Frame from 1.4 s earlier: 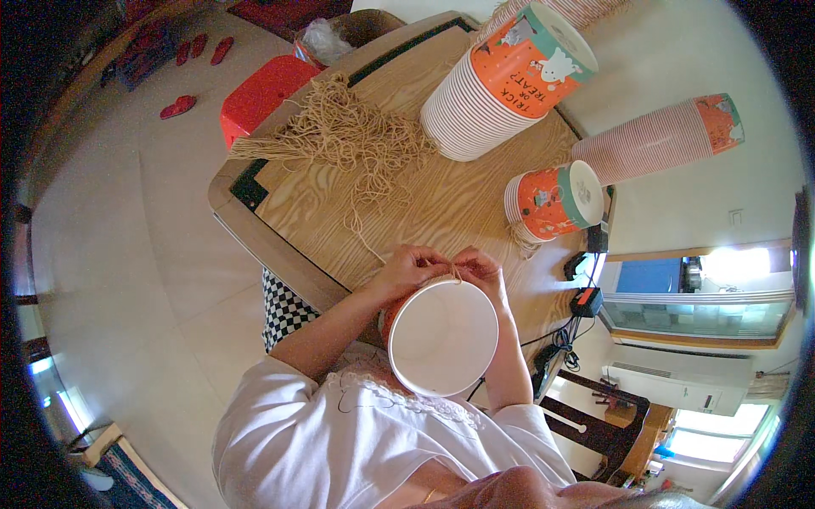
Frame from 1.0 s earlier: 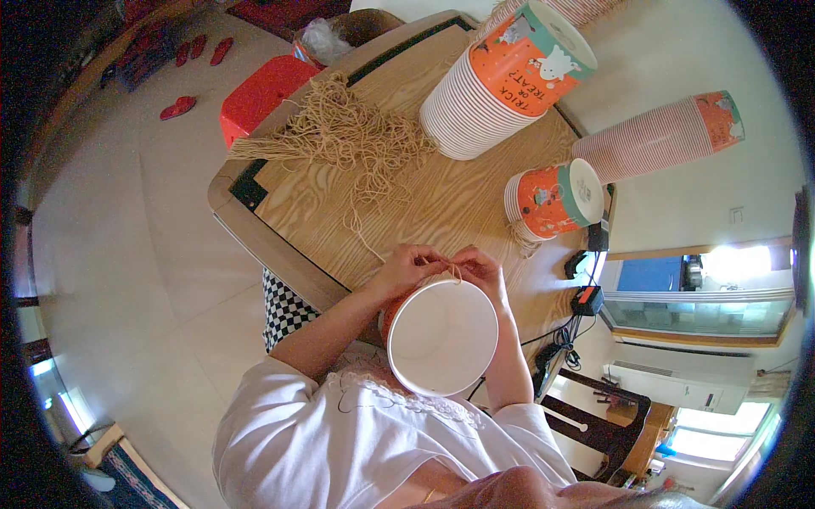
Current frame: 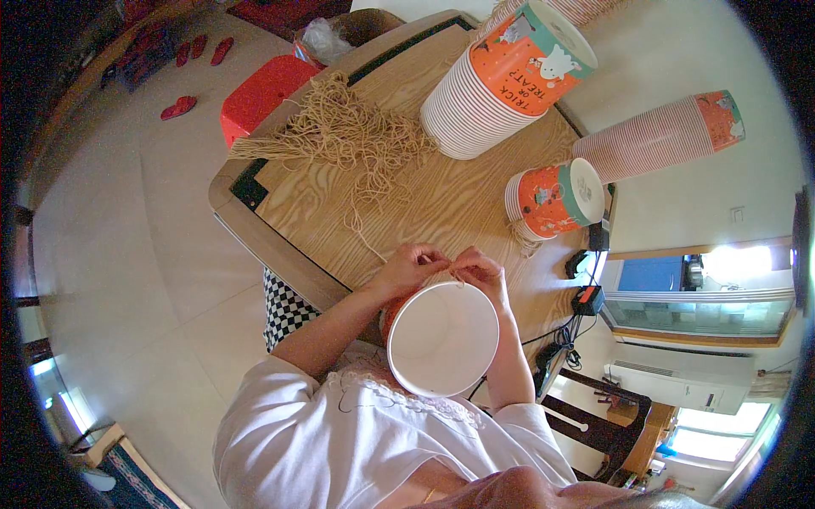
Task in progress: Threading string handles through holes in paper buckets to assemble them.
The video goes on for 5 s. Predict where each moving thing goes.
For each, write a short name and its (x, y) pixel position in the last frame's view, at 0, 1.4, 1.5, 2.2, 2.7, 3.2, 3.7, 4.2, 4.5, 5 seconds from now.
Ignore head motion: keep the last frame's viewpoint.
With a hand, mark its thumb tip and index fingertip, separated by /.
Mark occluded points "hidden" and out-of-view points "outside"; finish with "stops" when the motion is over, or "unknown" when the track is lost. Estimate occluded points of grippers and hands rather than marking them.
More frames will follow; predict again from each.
orange Halloween paper bucket with white inside: (441, 338) (432, 338) (433, 339) (431, 345) (432, 341) (432, 346) (434, 351) (435, 354) (434, 354) (436, 342)
left hand: (447, 266)/(444, 265) (448, 276)/(445, 274) (448, 275)/(445, 273) (446, 280)/(445, 276) (450, 269)/(445, 267) (450, 277)/(445, 276) (456, 279)/(452, 277) (458, 282)/(452, 279) (454, 284)/(450, 281) (447, 272)/(446, 270)
right hand: (454, 272)/(454, 269) (449, 283)/(452, 275) (450, 282)/(452, 275) (451, 295)/(450, 287) (453, 283)/(456, 277) (453, 295)/(452, 289) (459, 297)/(462, 285) (461, 306)/(462, 299) (467, 309)/(464, 302) (471, 294)/(468, 288)

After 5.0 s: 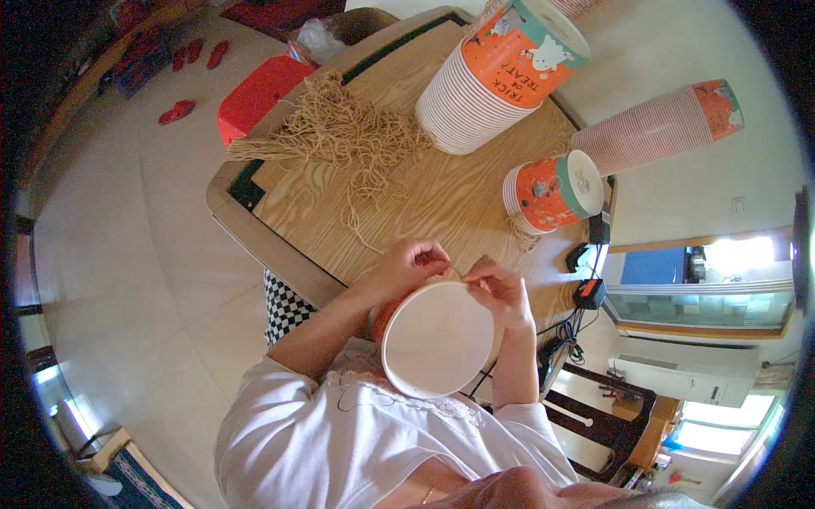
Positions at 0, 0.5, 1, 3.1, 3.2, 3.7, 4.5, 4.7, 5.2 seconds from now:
orange Halloween paper bucket with white inside: (436, 338) (458, 282) (482, 246) (411, 273) stops
tan twine string: (381, 252) (432, 234) (407, 242) (448, 311) (452, 312) (452, 305) (483, 309) stops
left hand: (446, 268)/(445, 266) (380, 227)/(387, 219) (319, 214)/(331, 200) (452, 318)/(475, 281) (457, 324)/(481, 286) (468, 311)/(462, 305) (478, 311)/(479, 306) (473, 310)/(474, 304) (473, 314)/(472, 309)
right hand: (470, 290)/(467, 284) (511, 269)/(503, 259) (505, 299)/(503, 297) (469, 319)/(472, 315) (469, 320)/(473, 316) (485, 315)/(492, 301) (486, 308)/(493, 309) (490, 310)/(498, 306) (485, 313)/(492, 310)

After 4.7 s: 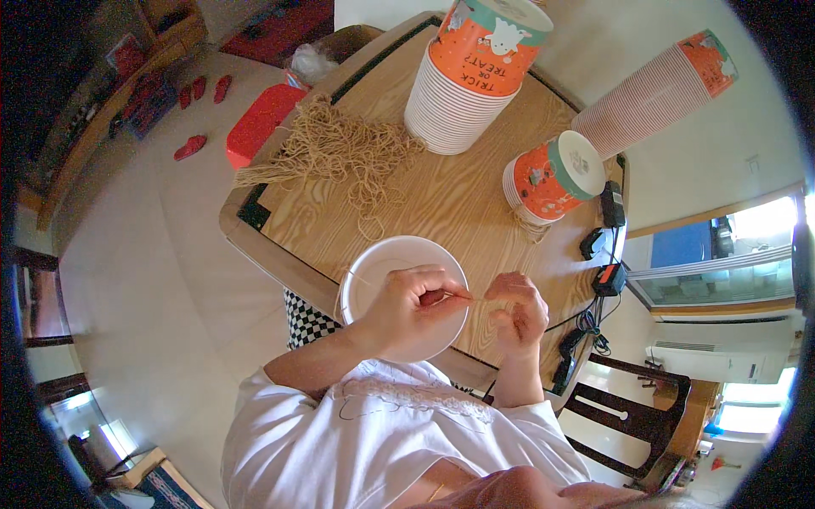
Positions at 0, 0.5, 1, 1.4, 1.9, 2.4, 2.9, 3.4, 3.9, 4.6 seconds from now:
orange Halloween paper bucket with white inside: (397, 271) (397, 271) (400, 281) (399, 281) (399, 281) (448, 344) stops
tan twine string: (472, 299) (473, 299) (366, 274) (368, 270) (368, 264) (462, 280) (469, 275) (460, 273) stops
left hand: (464, 303)/(464, 297) (464, 307)/(464, 303) (450, 299)/(446, 294) (451, 295)/(448, 289) (458, 286)/(458, 276) (455, 283)/(445, 281) (466, 282)/(467, 280) (458, 281)/(459, 277) (434, 279)/(445, 277) (452, 274)/(454, 278)
right hand: (483, 302)/(491, 297) (477, 305)/(484, 301) (479, 280)/(478, 272) (471, 292)/(470, 283) (470, 291)/(468, 284) (472, 280)/(469, 277) (474, 262)/(467, 258) (463, 268)/(462, 267) (456, 265)/(457, 266) (463, 274)/(466, 275)

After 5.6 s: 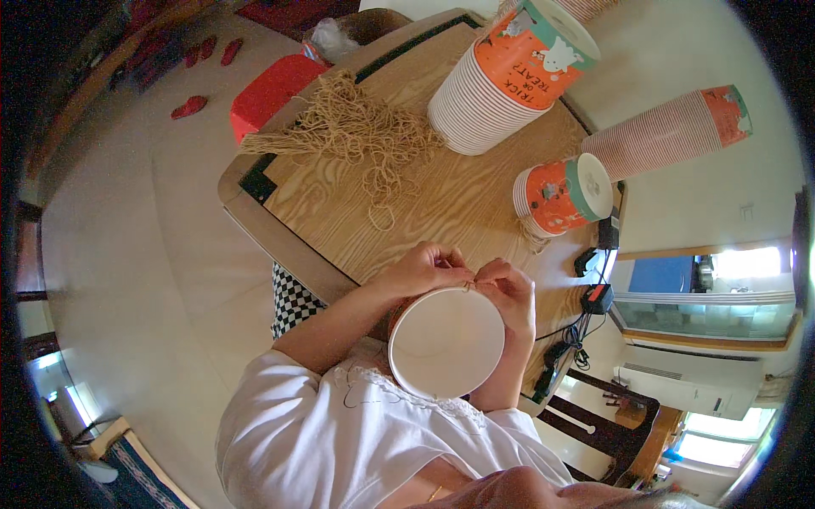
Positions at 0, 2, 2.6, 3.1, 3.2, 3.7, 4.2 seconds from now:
left hand: (470, 279)/(467, 277) (467, 283)/(467, 279) (466, 282)/(466, 277) (458, 276)/(460, 269) (457, 276)/(460, 268) (454, 274)/(455, 269) (452, 270)/(452, 267)
right hand: (477, 286)/(481, 281) (474, 283)/(479, 276) (474, 282)/(478, 274) (462, 281)/(465, 278) (462, 279)/(465, 277) (463, 281)/(464, 279) (462, 288)/(463, 286)

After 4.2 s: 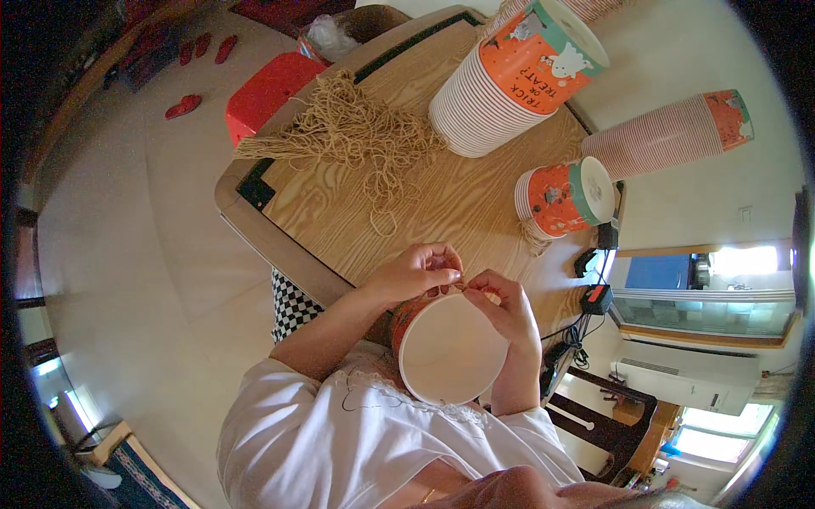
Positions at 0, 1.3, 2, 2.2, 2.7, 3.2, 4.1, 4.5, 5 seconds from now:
tan twine string: (460, 285) (469, 277) (468, 281) (467, 280) (464, 282) (463, 281) (464, 278) (462, 280) (474, 270)
right hand: (468, 294)/(468, 291) (472, 284)/(475, 282) (472, 287)/(474, 286) (471, 283)/(473, 282) (471, 283)/(470, 282) (472, 284)/(472, 283) (471, 280)/(471, 281) (473, 281)/(473, 283) (467, 270)/(467, 263)

